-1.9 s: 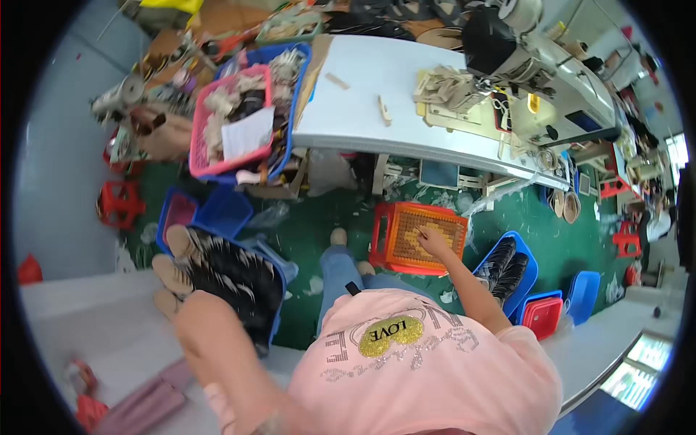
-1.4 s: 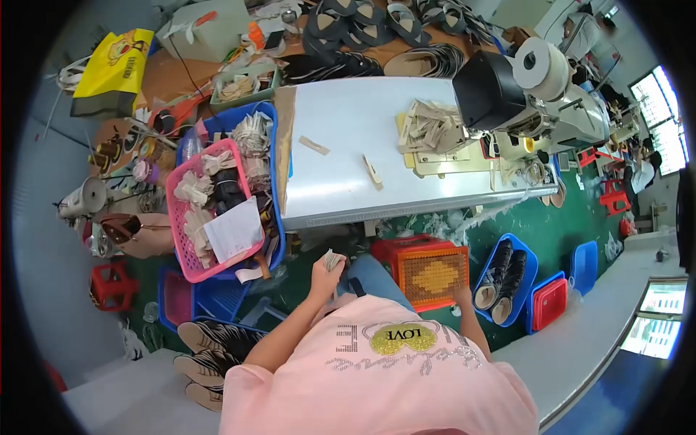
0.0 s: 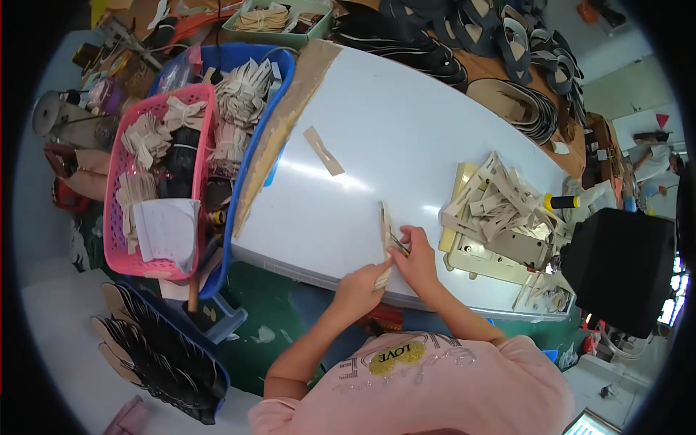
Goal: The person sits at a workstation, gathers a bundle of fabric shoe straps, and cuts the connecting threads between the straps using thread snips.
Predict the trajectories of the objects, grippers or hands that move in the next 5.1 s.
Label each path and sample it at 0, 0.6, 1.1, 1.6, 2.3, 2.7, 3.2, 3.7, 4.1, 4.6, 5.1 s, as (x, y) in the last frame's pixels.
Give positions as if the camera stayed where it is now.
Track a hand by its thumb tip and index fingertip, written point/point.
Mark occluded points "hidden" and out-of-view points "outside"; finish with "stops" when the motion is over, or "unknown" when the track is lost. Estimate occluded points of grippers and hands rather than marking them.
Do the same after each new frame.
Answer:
bundle of beige fabric straps: (382, 279) (378, 268) (366, 249) (387, 266) (429, 303) (444, 300) (500, 291) (504, 309) (511, 297) (531, 275) (534, 269)
dark metal thread snips: (400, 246) (508, 302) (503, 308) (504, 302) (475, 318) (481, 304) (513, 315) (507, 329) (510, 316) (542, 289) (544, 289)
beige fabric strap: (388, 231) (506, 282) (502, 295) (505, 287) (446, 315) (453, 294) (506, 297) (504, 318) (513, 299) (524, 295) (527, 294)
beige fabric strap: (385, 220) (385, 220) (385, 220) (410, 234) hidden hidden hidden hidden hidden hidden hidden
left hand: (382, 283)/(389, 260) (385, 270)/(379, 260) (387, 249)/(362, 246) (403, 265)/(394, 256) (445, 307)/(442, 302) (449, 283)/(458, 277) (511, 284)/(508, 281) (516, 308)/(512, 302) (523, 294)/(521, 286) (544, 272)/(543, 263) (544, 271)/(544, 262)
right hand: (393, 247)/(402, 234) (503, 298)/(508, 300) (502, 306)/(512, 302) (504, 301)/(508, 302) (460, 320)/(463, 316) (461, 304)/(464, 303) (504, 308)/(506, 313) (501, 323)/(502, 327) (503, 312)/(504, 312) (541, 282)/(553, 272) (541, 284)/(555, 274)

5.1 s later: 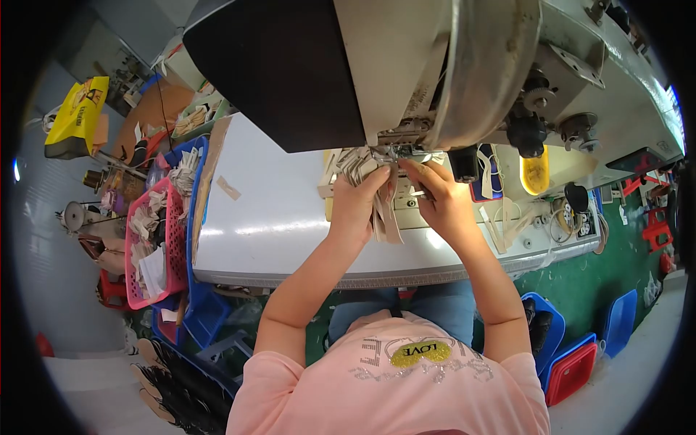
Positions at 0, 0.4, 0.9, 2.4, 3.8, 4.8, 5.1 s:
bundle of beige fabric straps: (363, 174) (366, 176) (368, 207) (368, 199) (366, 182) (366, 184) (369, 197)
dark metal thread snips: (423, 191) (423, 192) (423, 193) (402, 228) (431, 199) (422, 187) (424, 188)
beige fabric strap: (388, 209) (393, 206) (393, 179) hidden hidden hidden hidden
left hand: (384, 168)/(383, 160) (386, 169)/(385, 162) (396, 200)/(388, 185) (382, 185)/(388, 196) (386, 173)/(382, 167) (391, 179)/(384, 168) (398, 189)/(387, 179)
right hand: (427, 192)/(404, 161) (428, 188)/(405, 162) (428, 187)/(406, 161) (392, 219)/(394, 211) (404, 200)/(405, 189) (422, 186)/(404, 159) (426, 189)/(406, 160)

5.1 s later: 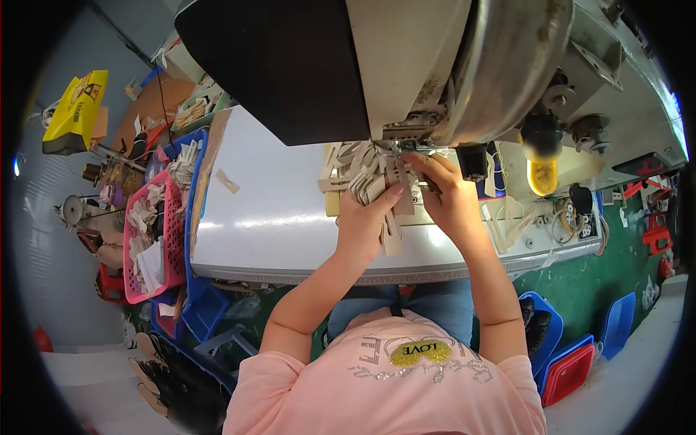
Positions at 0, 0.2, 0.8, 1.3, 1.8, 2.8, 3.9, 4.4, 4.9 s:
bundle of beige fabric straps: (371, 192) (371, 197) (360, 158) (365, 189) (373, 192) (362, 166) (368, 197) (362, 179) (360, 179)
dark metal thread snips: (427, 185) (428, 185) (428, 184) (405, 218) (421, 212) (423, 185) (427, 187) (426, 186) (424, 203)
left hand: (401, 185)/(390, 174) (400, 195)/(390, 185) (386, 153)/(383, 151) (377, 175)/(389, 188) (394, 181)/(390, 180) (391, 159)/(389, 154) (399, 192)/(390, 191) (391, 174)/(387, 171) (372, 168)/(385, 178)
right hand: (430, 185)/(410, 155) (429, 183)/(409, 155) (431, 184)/(408, 156) (394, 215)/(391, 195) (402, 206)/(403, 204) (426, 183)/(408, 155) (432, 184)/(411, 157) (427, 182)/(409, 157) (414, 200)/(402, 177)

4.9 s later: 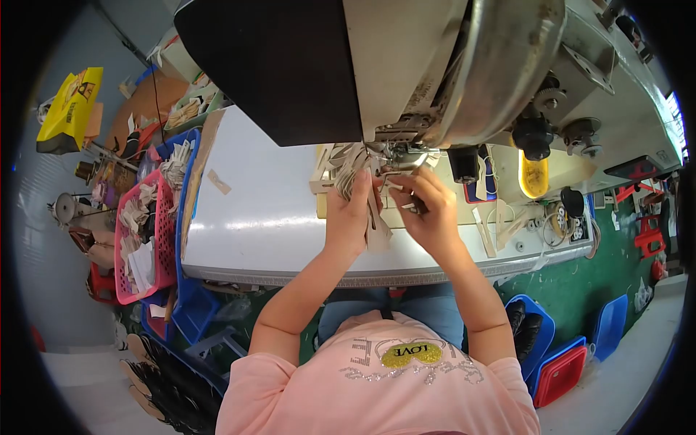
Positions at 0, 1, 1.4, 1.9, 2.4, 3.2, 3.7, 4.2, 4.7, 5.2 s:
bundle of beige fabric straps: (351, 182) (354, 173) (353, 169) (359, 187) (350, 160) (357, 190) (356, 172) (359, 189) (349, 168) (350, 190)
dark metal thread snips: (414, 206) (424, 196) (417, 190) (418, 188) (419, 189) (420, 198) (418, 193) (419, 190) (420, 190) (389, 218)
left hand: (364, 170)/(376, 180) (381, 169)/(377, 167) (379, 163)/(378, 161) (388, 188)/(380, 179) (377, 160)/(374, 155) (382, 183)/(380, 184) (381, 166)/(379, 159) (389, 184)/(379, 181) (377, 167)/(372, 163) (358, 172)/(377, 184)
right hand: (405, 202)/(393, 179) (403, 187)/(405, 186) (416, 189)/(399, 161) (421, 187)/(401, 160) (420, 184)/(401, 160) (395, 198)/(399, 202) (417, 190)/(401, 160) (418, 189)/(401, 160) (418, 183)/(402, 162) (380, 217)/(376, 194)

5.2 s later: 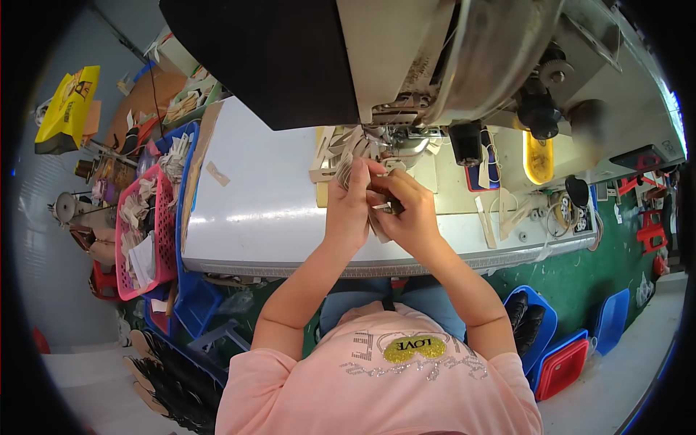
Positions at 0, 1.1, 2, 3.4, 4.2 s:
bundle of beige fabric straps: (348, 176) (355, 152) (349, 153) (352, 177) (356, 178)
dark metal thread snips: (389, 206) (419, 178) (420, 175) (375, 219) (425, 188)
left hand: (356, 157)/(377, 170) (383, 150)/(380, 146) (380, 154)/(374, 152) (358, 163)/(379, 184) (385, 172)/(380, 176)
right hand: (380, 204)/(375, 181) (420, 176)/(401, 146) (421, 172)/(401, 144) (381, 208)/(381, 195) (398, 185)/(403, 192)

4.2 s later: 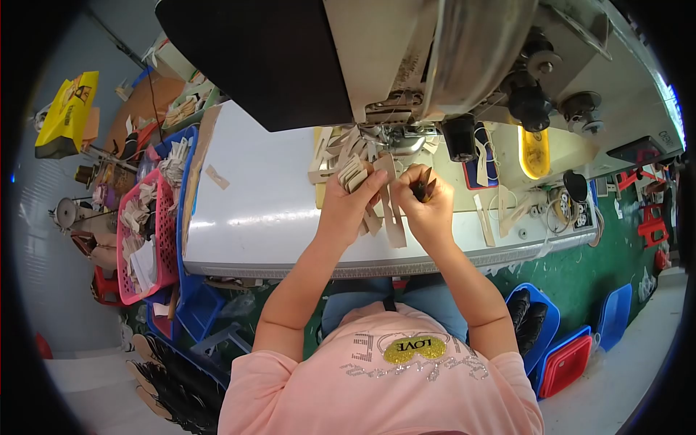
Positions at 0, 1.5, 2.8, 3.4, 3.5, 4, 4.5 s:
bundle of beige fabric straps: (353, 177) (351, 173) (356, 174) (350, 153) (350, 152) (348, 172) (341, 143)
left hand: (382, 171)/(377, 175) (384, 173)/(375, 172) (382, 168)/(376, 173) (380, 150)/(376, 151) (380, 150)/(376, 151) (383, 170)/(373, 167) (362, 131)/(366, 138)
right hand: (395, 184)/(400, 191) (415, 170)/(396, 143) (399, 183)/(398, 182) (416, 173)/(397, 146) stops

